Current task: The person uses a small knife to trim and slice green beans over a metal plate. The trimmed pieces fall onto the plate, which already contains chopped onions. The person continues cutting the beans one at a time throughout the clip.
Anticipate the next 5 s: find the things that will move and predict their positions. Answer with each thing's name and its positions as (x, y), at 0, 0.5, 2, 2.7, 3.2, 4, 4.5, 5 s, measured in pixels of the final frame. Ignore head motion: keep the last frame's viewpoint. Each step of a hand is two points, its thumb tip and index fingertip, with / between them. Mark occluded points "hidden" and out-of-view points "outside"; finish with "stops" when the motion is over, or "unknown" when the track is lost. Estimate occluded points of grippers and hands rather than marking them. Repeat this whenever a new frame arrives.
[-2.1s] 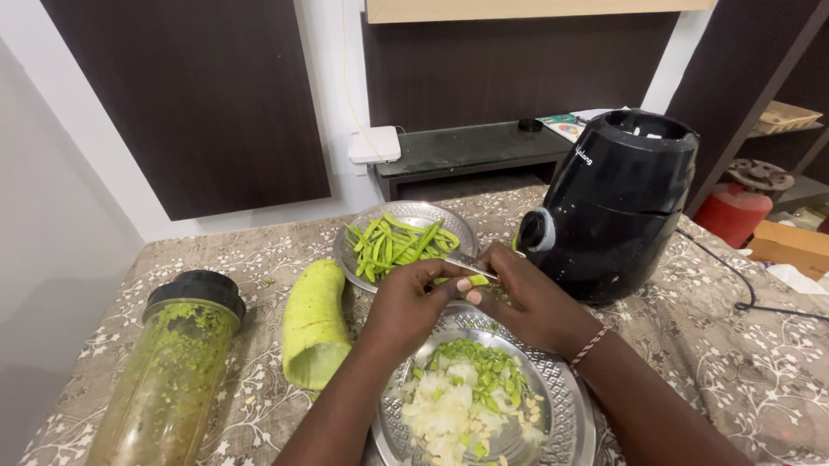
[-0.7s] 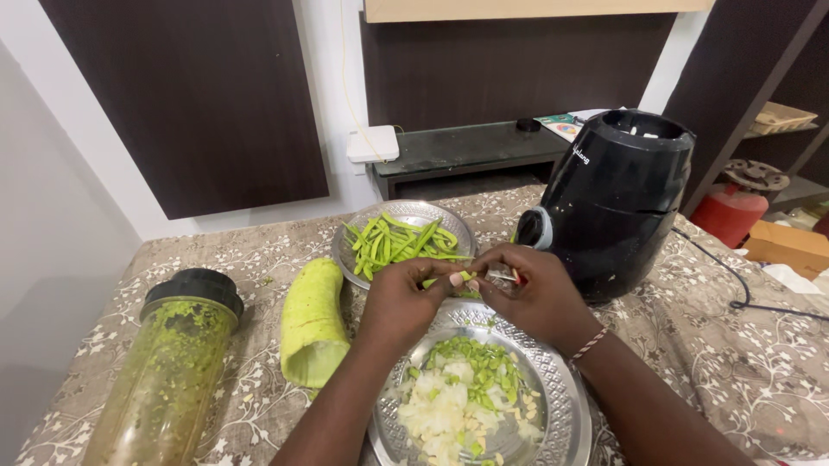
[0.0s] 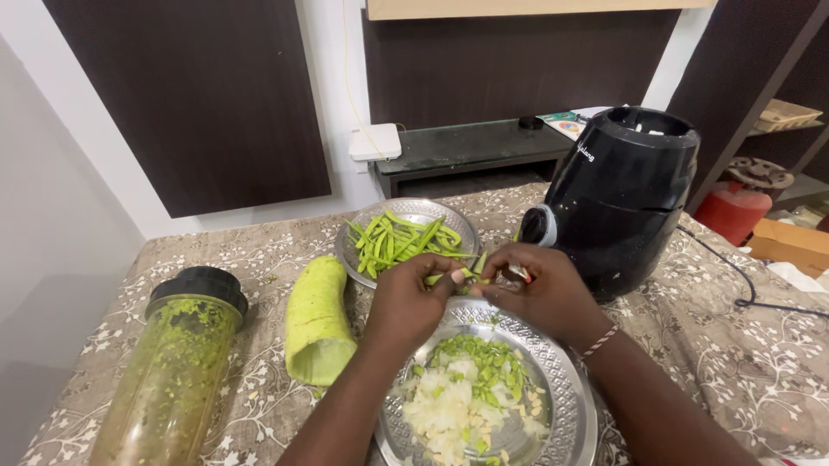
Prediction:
small red-handled knife: (513, 276) (507, 298) (479, 275) (496, 266) (499, 278) (512, 270) (506, 285) (505, 288)
green bean piece: (460, 274) (453, 270) (474, 283) (465, 279) (453, 281) (465, 277) (470, 287) (471, 288)
left hand: (457, 277)/(456, 270) (461, 271)/(460, 260) (466, 287)/(470, 282) (468, 282)/(461, 280) (467, 285)/(460, 285) (464, 277)/(460, 275) (462, 286)/(453, 281) (467, 289)/(462, 278)

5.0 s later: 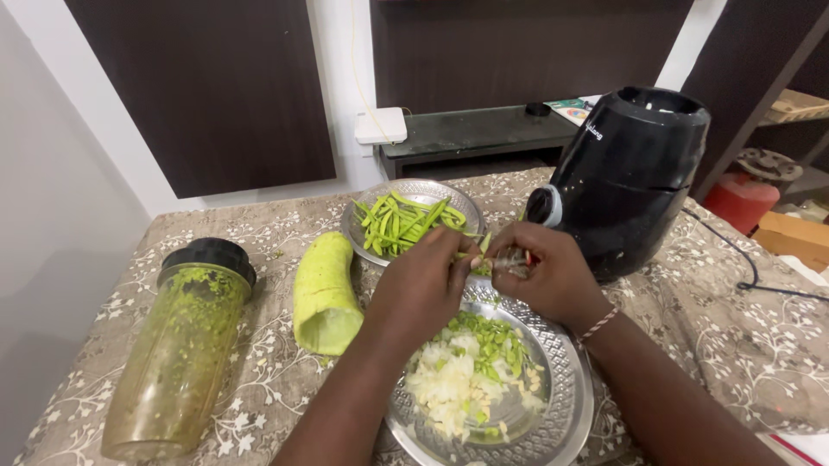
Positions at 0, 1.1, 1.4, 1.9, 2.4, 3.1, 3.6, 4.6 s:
small red-handled knife: (510, 263) (530, 307) (526, 343) (505, 368) (614, 266) (495, 295) (486, 317) (464, 338)
green bean piece: (477, 261) (461, 318) (487, 335) (484, 349) (460, 343) (443, 321) (464, 332) (472, 341)
left hand: (472, 262)/(468, 251) (461, 331)/(454, 320) (483, 347)/(471, 334) (473, 340)/(472, 334) (453, 329)/(449, 317) (442, 326)/(453, 313) (453, 342)/(452, 327) (455, 356)/(454, 338)
right hand: (496, 278)/(494, 256) (512, 326)/(520, 304) (514, 361)/(502, 333) (494, 354)/(494, 333) (584, 265)/(589, 262) (517, 317)/(497, 294) (470, 357)/(493, 313) (469, 360)/(494, 341)

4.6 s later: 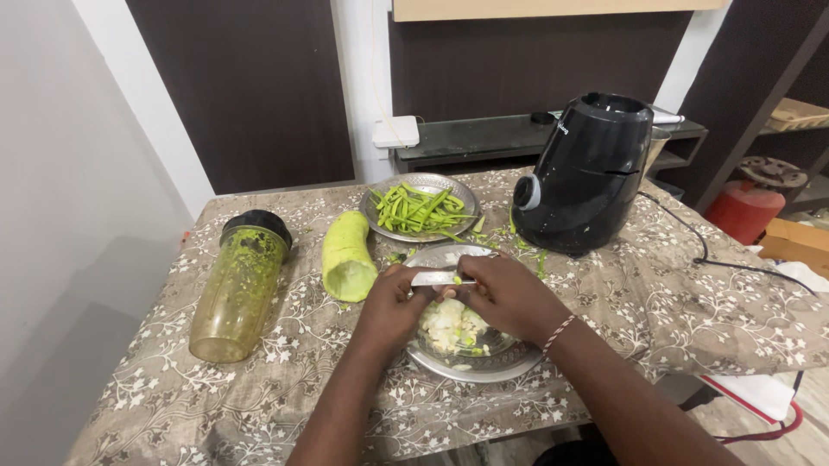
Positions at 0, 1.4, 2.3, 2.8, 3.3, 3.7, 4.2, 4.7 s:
small red-handled knife: (448, 278) (497, 253) (448, 271) (445, 271) (454, 263) (463, 279) (474, 289) (480, 296)
right hand: (451, 293)/(472, 282) (491, 262)/(475, 234) (446, 294)/(467, 274) (444, 294)/(470, 285) (443, 300)/(469, 269) (466, 294)/(463, 268) (469, 291)/(471, 265) (481, 290)/(482, 274)

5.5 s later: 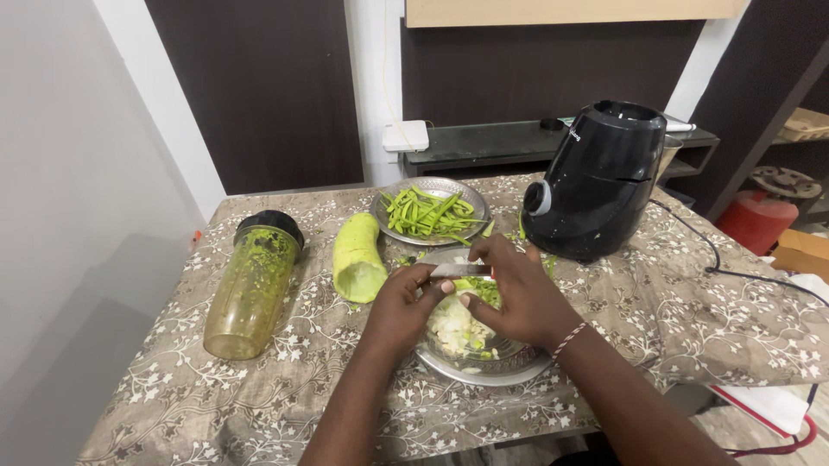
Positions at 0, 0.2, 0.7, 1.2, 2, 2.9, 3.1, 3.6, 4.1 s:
small red-handled knife: (468, 271) (460, 276) (453, 287) (453, 276) (488, 288) (484, 250) (465, 251) (484, 278) (469, 304)
left hand: (451, 286)/(450, 273) (450, 292)/(450, 280) (453, 298)/(451, 284) (440, 288)/(442, 279) (450, 286)/(447, 286) (449, 289)/(448, 277) (449, 286)/(449, 277) (454, 296)/(447, 289) (453, 301)/(447, 293)
right hand: (466, 303)/(475, 261) (459, 303)/(472, 270) (459, 301)/(466, 292) (454, 302)/(462, 261) (477, 302)/(471, 279) (494, 277)/(489, 237) (478, 269)/(475, 249) (479, 286)/(476, 269) (468, 308)/(465, 284)

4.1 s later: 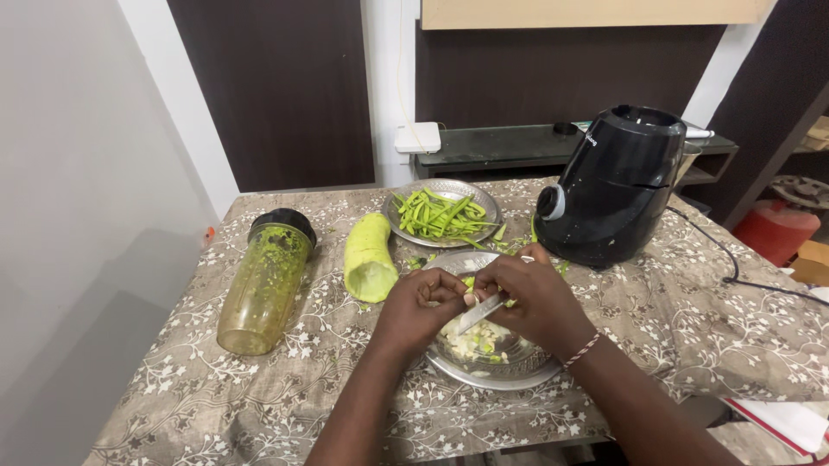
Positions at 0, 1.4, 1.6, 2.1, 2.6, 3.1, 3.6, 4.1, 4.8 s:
small red-handled knife: (484, 308) (536, 244) (520, 225) (491, 252) (479, 270) (477, 268) (490, 276) (488, 291) (494, 255)
green bean piece: (469, 283) (460, 266) (478, 259) (480, 269) (482, 279) (481, 278) (471, 285) (479, 276) (480, 276)
left hand: (468, 305)/(462, 296) (456, 273)/(456, 261) (473, 263)/(472, 253) (472, 269)/(477, 263) (466, 282)/(471, 269) (464, 281)/(468, 276) (467, 277)/(473, 274) (472, 280)/(469, 277) (472, 278)/(470, 269)
right hand: (484, 312)/(482, 288) (534, 255)/(536, 248) (533, 247)/(526, 240) (486, 285)/(503, 258) (482, 292)/(498, 276) (480, 295)/(501, 280) (499, 289)/(494, 266) (498, 299)/(495, 280) (490, 286)/(500, 252)

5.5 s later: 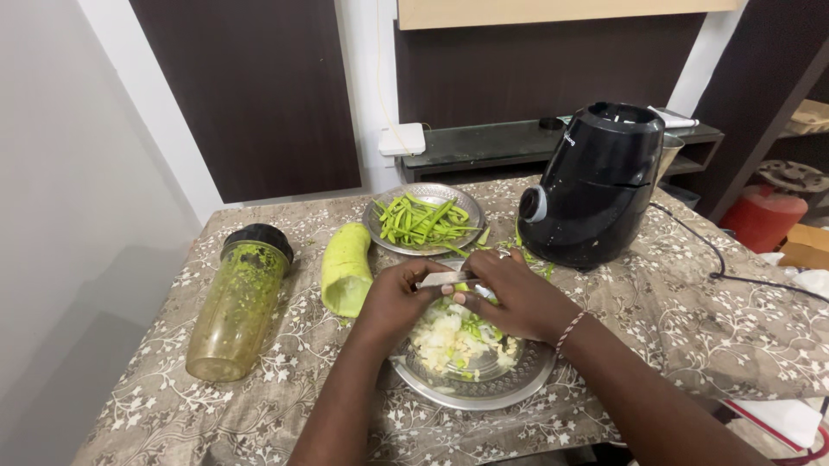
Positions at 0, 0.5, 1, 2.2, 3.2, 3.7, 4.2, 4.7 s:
small red-handled knife: (452, 278) (449, 279) (463, 278) (456, 269) (463, 268) (468, 286) (469, 265) (451, 281)
right hand: (458, 302)/(475, 285) (455, 309)/(481, 288) (472, 294)/(469, 272) (458, 308)/(473, 273) (461, 306)/(480, 274) (480, 302)/(479, 282) (479, 293)/(480, 261) (456, 301)/(473, 282)

